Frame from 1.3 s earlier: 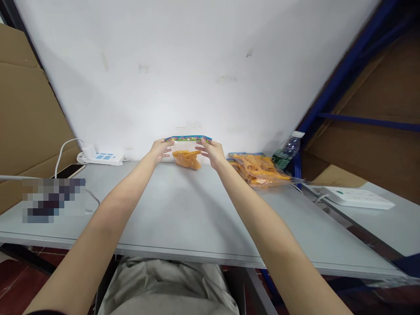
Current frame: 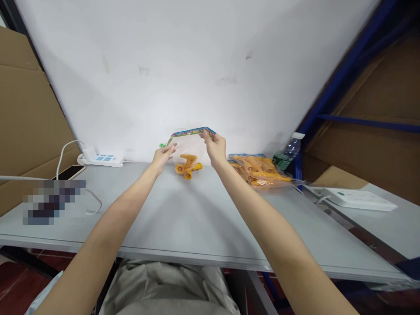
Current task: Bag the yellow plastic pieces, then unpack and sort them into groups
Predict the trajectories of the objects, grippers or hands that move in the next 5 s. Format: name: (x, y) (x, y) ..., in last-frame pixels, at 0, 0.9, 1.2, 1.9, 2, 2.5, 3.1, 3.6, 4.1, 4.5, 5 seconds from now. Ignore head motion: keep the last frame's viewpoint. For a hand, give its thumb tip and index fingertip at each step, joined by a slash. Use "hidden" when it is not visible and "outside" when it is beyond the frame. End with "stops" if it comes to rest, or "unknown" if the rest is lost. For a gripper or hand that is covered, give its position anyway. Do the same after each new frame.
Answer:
clear plastic bag with colorful header: (188, 147) (173, 168) (174, 175) (179, 173) (179, 174) (176, 179) (189, 167) (197, 157) (115, 152) (106, 155) (108, 158)
left hand: (176, 147)/(178, 146) (157, 160)/(157, 165) (156, 158)/(161, 165) (162, 161)/(160, 169) (159, 160)/(160, 169) (154, 160)/(156, 165) (165, 169)/(166, 169) (185, 177)/(197, 170) (112, 171)/(119, 165) (119, 171)/(111, 168) (118, 169)/(114, 166)
right hand: (202, 128)/(198, 133) (198, 162)/(195, 167) (193, 164)/(195, 169) (199, 161)/(196, 170) (199, 161)/(196, 169) (192, 164)/(189, 171) (211, 160)/(206, 165) (219, 158)/(213, 161) (196, 168)/(195, 174) (191, 173)/(193, 180) (187, 176)/(191, 177)

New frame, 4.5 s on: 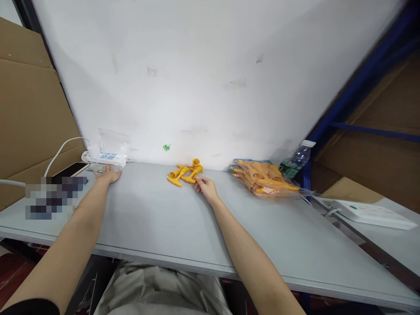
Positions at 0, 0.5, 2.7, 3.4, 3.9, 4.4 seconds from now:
clear plastic bag with colorful header: (110, 153) (110, 156) (106, 166) stops
clear plastic bag with colorful header: (263, 175) (263, 175) (170, 160) (187, 171) (182, 164) (183, 153)
left hand: (121, 170)/(114, 166) (120, 167)/(117, 164) (161, 165)/(164, 155) (177, 169)/(178, 170) (165, 156)/(165, 159) (166, 139)/(162, 142)
right hand: (194, 176)/(195, 183) (190, 179)/(194, 180) (184, 155)/(181, 165) (193, 174)/(185, 171) (194, 156)/(195, 162) (196, 134)/(194, 138)

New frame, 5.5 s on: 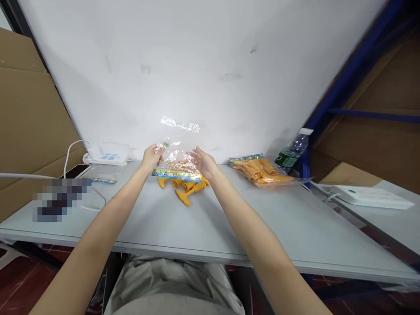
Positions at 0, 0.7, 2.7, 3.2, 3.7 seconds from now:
clear plastic bag with colorful header: (178, 153) (169, 155) (108, 165) stops
left hand: (167, 144)/(163, 150) (150, 140)/(148, 141) unknown
right hand: (194, 146)/(193, 149) (187, 145)/(182, 151) (189, 190)/(187, 175) (193, 184)/(191, 173) (194, 184)/(192, 172)

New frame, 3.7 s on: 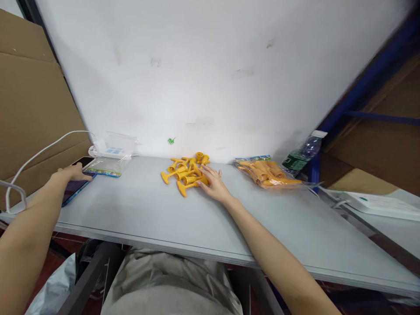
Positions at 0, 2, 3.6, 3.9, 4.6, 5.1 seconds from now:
clear plastic bag with colorful header: (268, 171) (268, 171) (271, 171) (268, 171) (242, 155) (184, 154)
left hand: (94, 177)/(81, 170) (98, 171)/(89, 166) (173, 169)/(173, 166) (172, 168)/(173, 163) (179, 165)/(177, 161) (167, 139)/(176, 145)
right hand: (197, 182)/(196, 169) (203, 178)/(201, 168) (242, 165)/(249, 158) (249, 167)/(253, 162) (239, 149)/(239, 147) (197, 161)/(191, 154)

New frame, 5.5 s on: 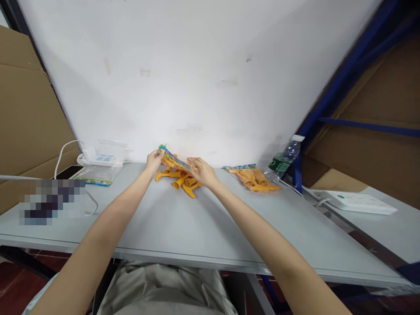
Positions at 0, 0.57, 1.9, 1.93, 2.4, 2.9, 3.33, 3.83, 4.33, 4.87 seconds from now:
clear plastic bag with colorful header: (177, 163) (181, 150) (179, 176) (179, 176) (179, 176) (177, 180) (180, 176) (185, 170) (198, 163) (155, 141)
left hand: (167, 149)/(164, 154) (166, 128)/(165, 133) (161, 159)/(165, 170) (161, 160)/(164, 171) (164, 160)/(161, 168) (163, 160)/(158, 168) (161, 159)/(163, 167) (163, 167)/(163, 171) (186, 184)/(203, 173) (149, 163)/(162, 149)
right hand: (188, 169)/(186, 159) (191, 135)/(191, 137) (194, 163)/(193, 167) stops

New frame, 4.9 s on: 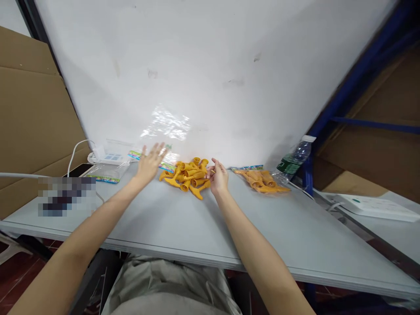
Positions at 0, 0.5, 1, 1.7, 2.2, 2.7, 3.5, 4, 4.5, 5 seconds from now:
clear plastic bag with colorful header: (162, 140) (114, 161) (113, 161) (112, 166) stops
clear plastic bag with colorful header: (262, 180) (262, 180) (262, 180) (262, 180) (262, 179) (257, 179) (252, 180) (240, 169) (200, 148) (192, 154)
left hand: (156, 162)/(169, 148) (107, 175)/(118, 170) (128, 169)/(123, 167) (159, 175)/(158, 162) (183, 184)/(182, 171) (179, 183)/(179, 168) (189, 180)/(194, 168) (188, 178)/(192, 167) (186, 160)/(182, 149) (183, 143)/(182, 145)
right hand: (216, 158)/(211, 159) (194, 169)/(192, 172) (186, 177)/(185, 178) (188, 180)/(187, 177) (241, 175)/(252, 170) (245, 185)/(245, 174) (241, 183)/(238, 175) (238, 161)/(236, 159) (203, 144)/(200, 136) (195, 153)/(194, 152)

